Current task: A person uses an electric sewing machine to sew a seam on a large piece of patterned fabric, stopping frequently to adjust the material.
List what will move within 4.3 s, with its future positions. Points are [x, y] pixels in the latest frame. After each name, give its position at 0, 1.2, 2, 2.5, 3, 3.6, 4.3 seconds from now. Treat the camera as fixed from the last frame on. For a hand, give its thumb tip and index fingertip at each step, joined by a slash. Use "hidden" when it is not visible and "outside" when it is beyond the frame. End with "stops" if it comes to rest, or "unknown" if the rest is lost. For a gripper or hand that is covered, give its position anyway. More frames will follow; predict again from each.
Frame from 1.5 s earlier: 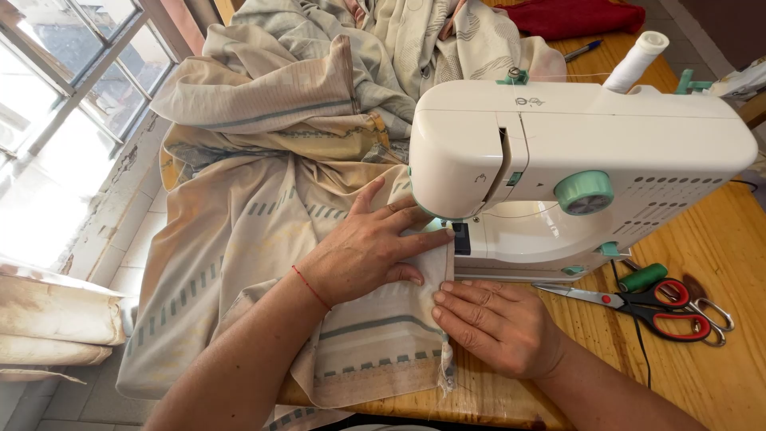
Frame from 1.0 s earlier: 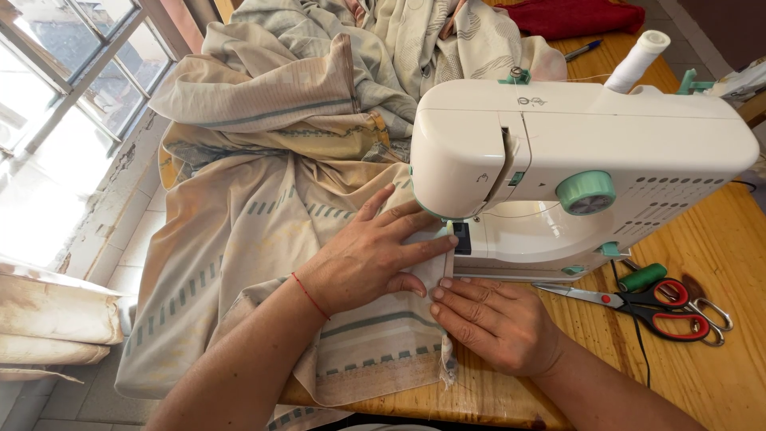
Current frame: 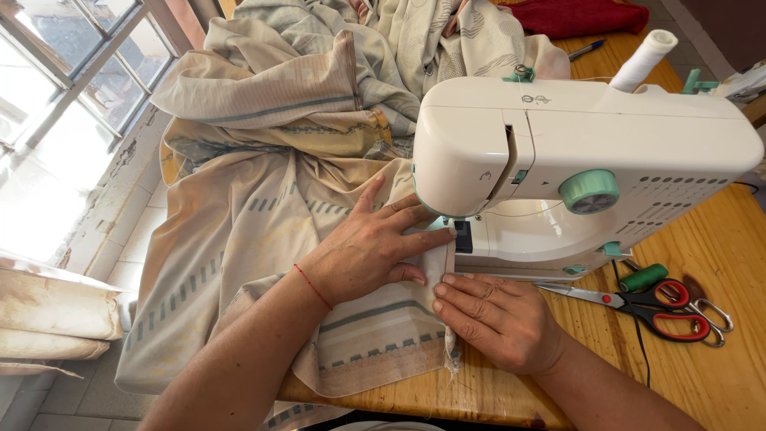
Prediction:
large beige patterned fabric: [300, 189] [301, 204] [298, 208] [297, 207] stops
left hand: [429, 279]/[450, 234] [421, 332]/[433, 310] [427, 375]/[428, 369] [423, 352]/[416, 354] [417, 358]/[419, 354] [419, 350]/[420, 344] [434, 349]/[423, 350]
right hand: [448, 315]/[436, 306] [478, 339]/[472, 308] [465, 358]/[438, 323] [439, 347]/[433, 342] [438, 351]/[434, 354] [440, 350]/[441, 356] [448, 341]/[447, 342]

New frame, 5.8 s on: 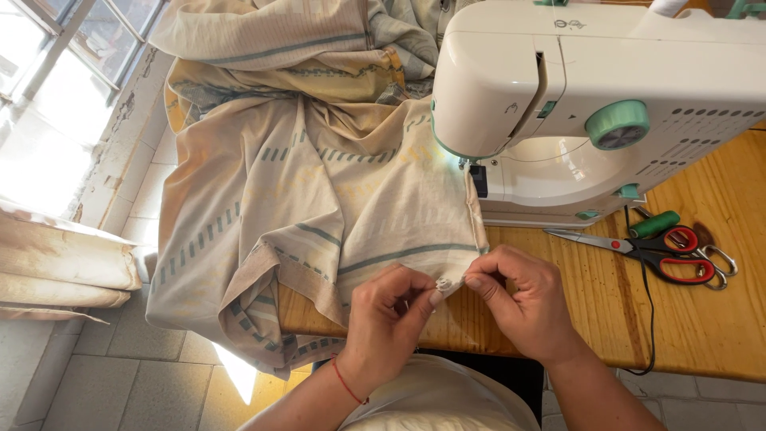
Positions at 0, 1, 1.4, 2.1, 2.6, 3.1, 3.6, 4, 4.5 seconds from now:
left hand: [437, 291]/[430, 301] [464, 317]/[467, 332] [473, 323]/[464, 342] [469, 318]/[461, 328] [453, 330]/[457, 328] [458, 327]/[455, 334] [439, 321]/[461, 287] [424, 295]/[421, 303] [452, 284]/[462, 267]
right hand: [468, 274]/[468, 282] [484, 319]/[479, 317] [477, 322]/[476, 321] [463, 334]/[473, 328] [462, 359]/[463, 375] [472, 332]/[465, 317] [483, 327]/[477, 320] [474, 325]/[470, 325] [488, 326]/[480, 320]

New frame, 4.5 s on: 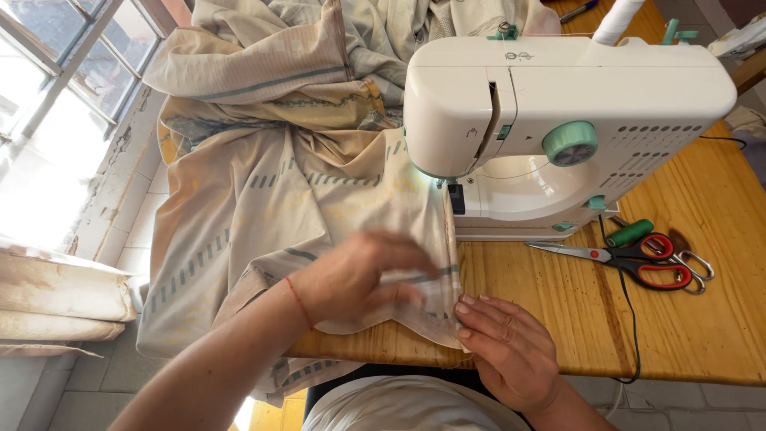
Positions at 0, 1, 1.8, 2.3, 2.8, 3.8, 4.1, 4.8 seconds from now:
left hand: [426, 299]/[440, 282] [448, 219]/[458, 221] [437, 245]/[445, 229] [424, 250]/[444, 208] [421, 248]/[444, 204] [416, 245]/[439, 198] [415, 243]/[439, 195] [415, 251]/[438, 195]
right hand: [470, 339]/[462, 333] [487, 336]/[489, 325] [456, 338]/[439, 332] [447, 331]/[440, 330] [451, 334]/[447, 326] [452, 326]/[442, 317] [451, 321]/[441, 313] [455, 318]/[441, 311]

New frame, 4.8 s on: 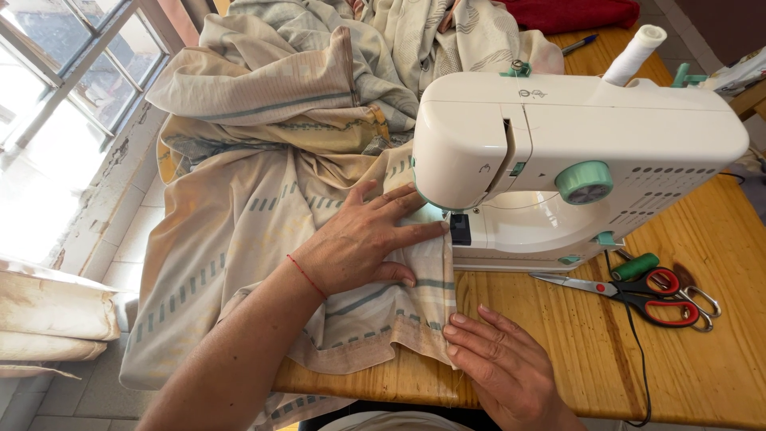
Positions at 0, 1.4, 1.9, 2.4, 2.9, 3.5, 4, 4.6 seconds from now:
left hand: [421, 284]/[445, 227] [416, 282]/[443, 224] [416, 282]/[445, 220] [425, 291]/[440, 232] [428, 304]/[449, 239] [428, 304]/[451, 230] [423, 287]/[449, 228] [422, 284]/[449, 222]
right hand: [463, 360]/[449, 351] [466, 351]/[453, 342] [464, 348]/[448, 337] [458, 346]/[446, 333] [465, 337]/[461, 335] [454, 330]/[444, 323] [461, 329]/[446, 322] [456, 325]/[444, 316]

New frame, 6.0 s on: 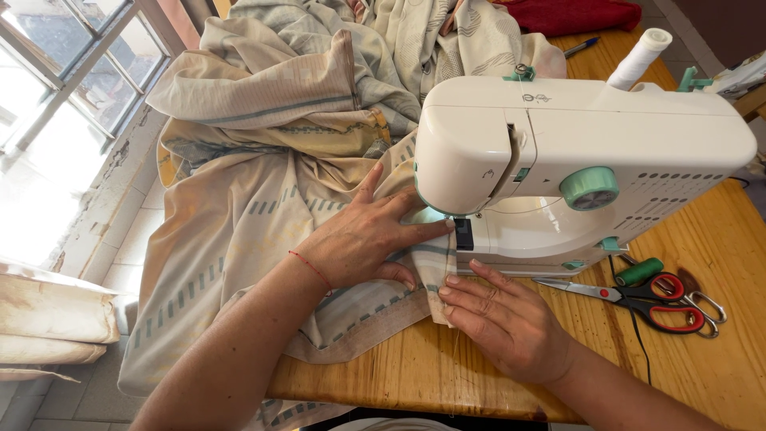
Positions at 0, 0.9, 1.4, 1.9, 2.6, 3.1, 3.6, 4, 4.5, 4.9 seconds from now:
left hand: [421, 284]/[450, 224] [425, 300]/[453, 234] [442, 341]/[464, 257] [458, 308]/[457, 302] [459, 319]/[467, 310] [456, 309]/[463, 310] [460, 310]/[471, 300] [447, 309]/[466, 303] [445, 310]/[465, 311] [431, 286]/[433, 297]
right hand: [456, 319]/[448, 311] [453, 318]/[448, 311] [467, 308]/[463, 301] [471, 303]/[471, 301] [466, 311]/[468, 296] [475, 308]/[477, 299] [483, 308]/[484, 307] [475, 316]/[472, 307] [473, 310]/[473, 309] [488, 314]/[471, 315]

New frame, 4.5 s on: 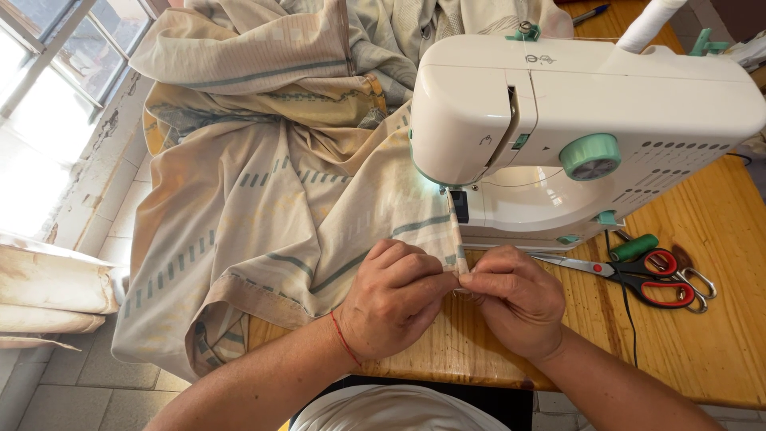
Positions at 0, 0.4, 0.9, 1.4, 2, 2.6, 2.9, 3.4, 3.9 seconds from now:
left hand: [436, 280]/[456, 282] [422, 256]/[424, 267] [407, 243]/[405, 255] [415, 228]/[441, 215] [417, 238]/[440, 222] [328, 211]/[343, 191] [218, 207]/[243, 159] [424, 147]/[430, 148] [413, 142]/[414, 151]
right hand: [464, 282]/[465, 281] [479, 285]/[462, 286] [459, 280]/[448, 277] [482, 273]/[465, 273] [476, 276]/[464, 275] [460, 269]/[441, 275] [444, 270]/[429, 274] [433, 278]/[431, 279] [440, 278]/[427, 278]

